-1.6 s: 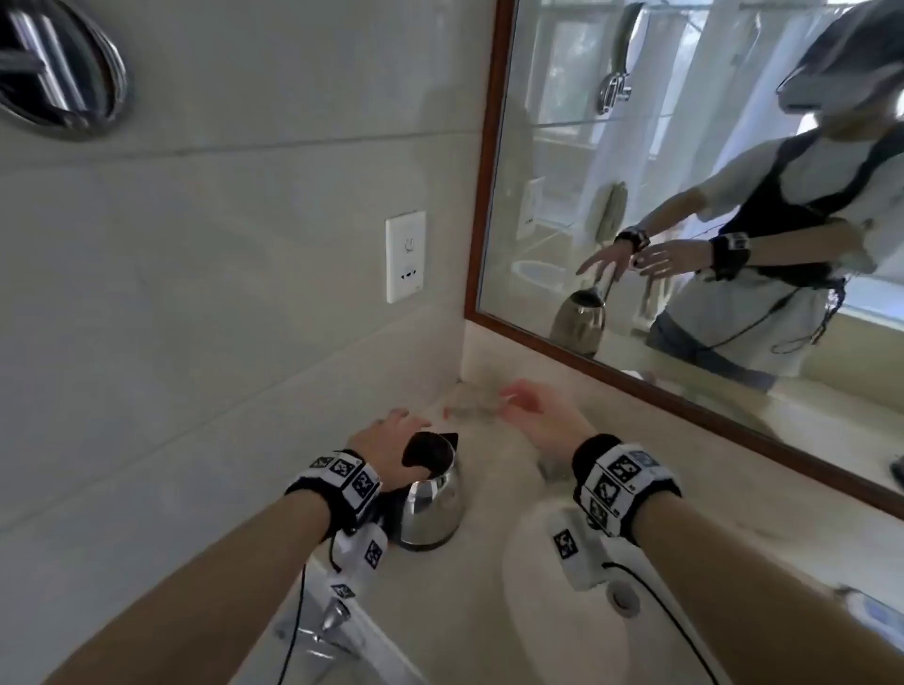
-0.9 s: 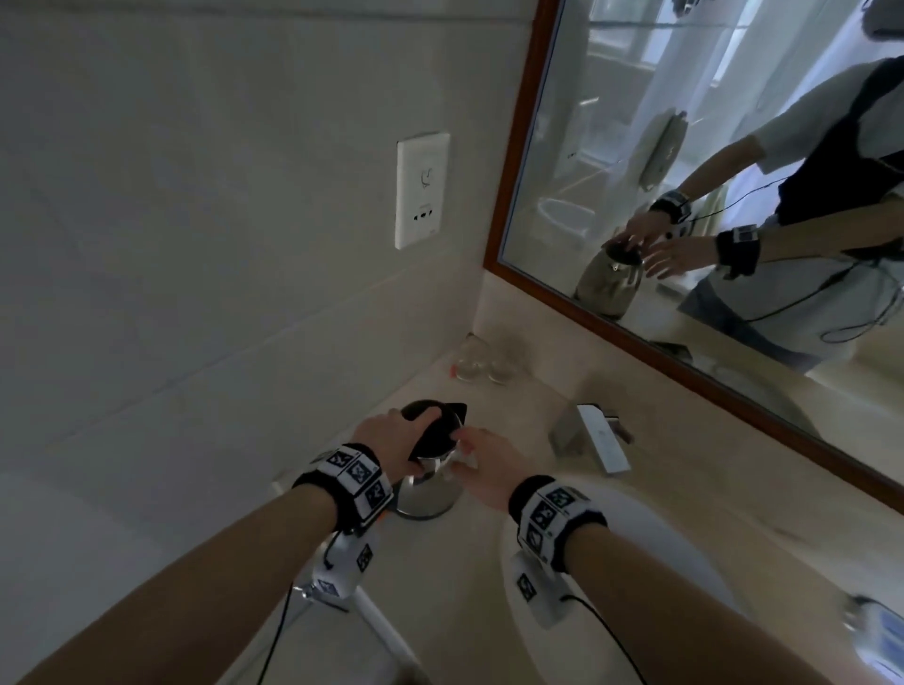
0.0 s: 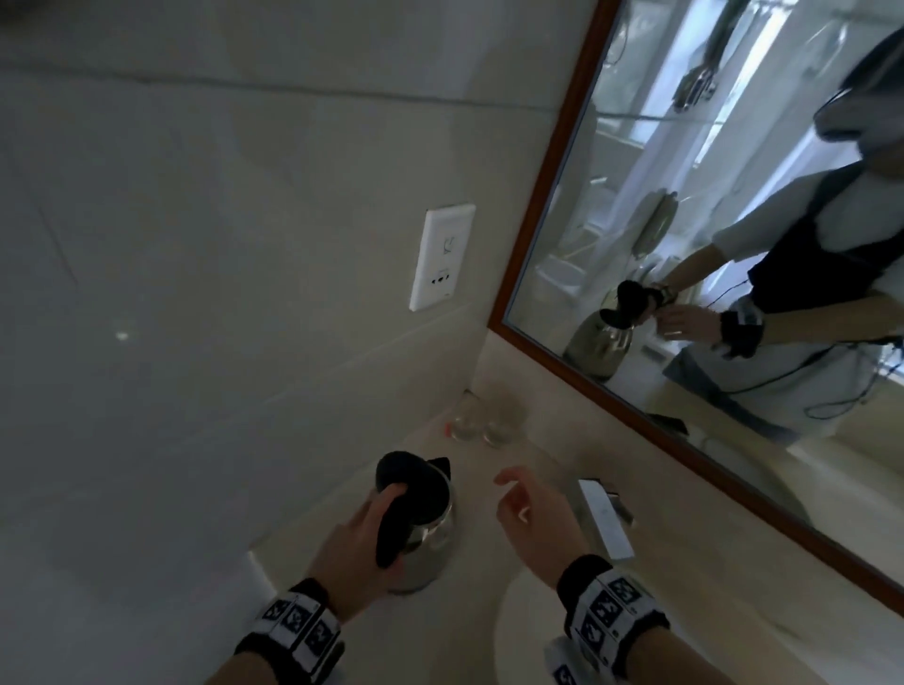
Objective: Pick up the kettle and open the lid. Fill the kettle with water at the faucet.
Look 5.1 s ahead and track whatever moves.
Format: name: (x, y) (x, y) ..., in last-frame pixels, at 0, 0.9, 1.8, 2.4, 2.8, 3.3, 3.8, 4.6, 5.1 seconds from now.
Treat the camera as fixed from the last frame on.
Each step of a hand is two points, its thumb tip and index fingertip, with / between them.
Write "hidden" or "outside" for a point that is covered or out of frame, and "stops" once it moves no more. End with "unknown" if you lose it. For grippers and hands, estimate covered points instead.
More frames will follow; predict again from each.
steel electric kettle with black lid: (420, 524) (564, 591) (623, 594) (618, 587) stops
left hand: (402, 547)/(406, 483) (526, 615)/(527, 517) (610, 614)/(599, 536) (587, 601)/(602, 528) (591, 601)/(604, 526) (592, 601)/(604, 526) (592, 598)/(604, 525) (594, 599)/(598, 526) (592, 598)/(595, 525)
right hand: (504, 501)/(494, 486) (683, 545)/(679, 533) (631, 508)/(627, 515) (635, 510)/(631, 518) (634, 510)/(633, 518) (634, 509)/(637, 523) (639, 512)/(639, 525) stops

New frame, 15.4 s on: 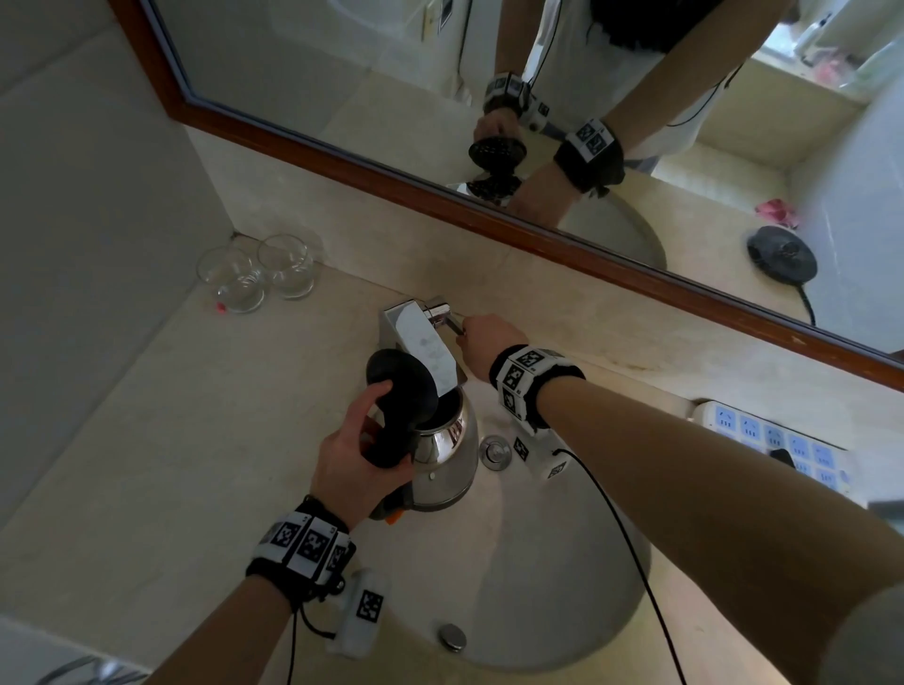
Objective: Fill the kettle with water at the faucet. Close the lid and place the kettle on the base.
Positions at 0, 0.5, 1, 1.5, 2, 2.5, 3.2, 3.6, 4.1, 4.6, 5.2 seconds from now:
steel electric kettle with black lid: (428, 442) (415, 444) (386, 466) (409, 491) (552, 508) outside outside outside outside outside outside
left hand: (412, 458)/(387, 385) (410, 463)/(385, 392) (389, 513)/(349, 435) (398, 544)/(382, 487) (557, 593)/(525, 534) outside outside outside outside outside outside
right hand: (465, 335)/(470, 342) (404, 401)/(416, 379) (373, 464)/(375, 411) (400, 454)/(408, 427) (533, 545)/(505, 572) (842, 626)/(793, 593) outside outside outside outside outside

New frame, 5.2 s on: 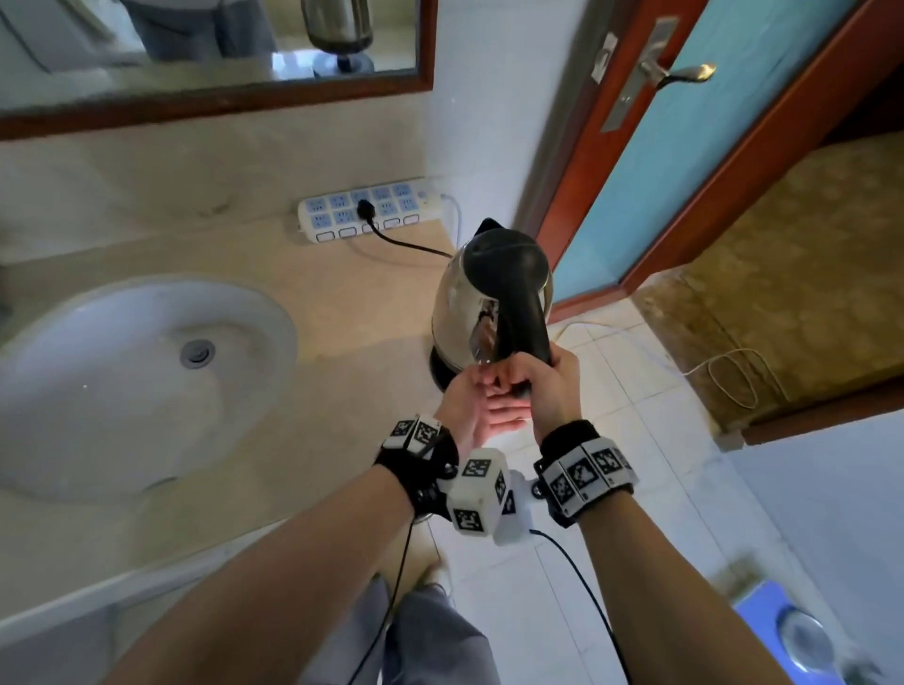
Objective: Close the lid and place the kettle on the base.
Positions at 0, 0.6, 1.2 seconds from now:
steel electric kettle with black lid: (493, 304) (483, 326) (493, 324)
left hand: (491, 372)/(521, 389) (493, 396)/(499, 410) (491, 388)/(517, 400)
right hand: (506, 380)/(499, 378) (501, 405)/(495, 395) (515, 396)/(504, 393)

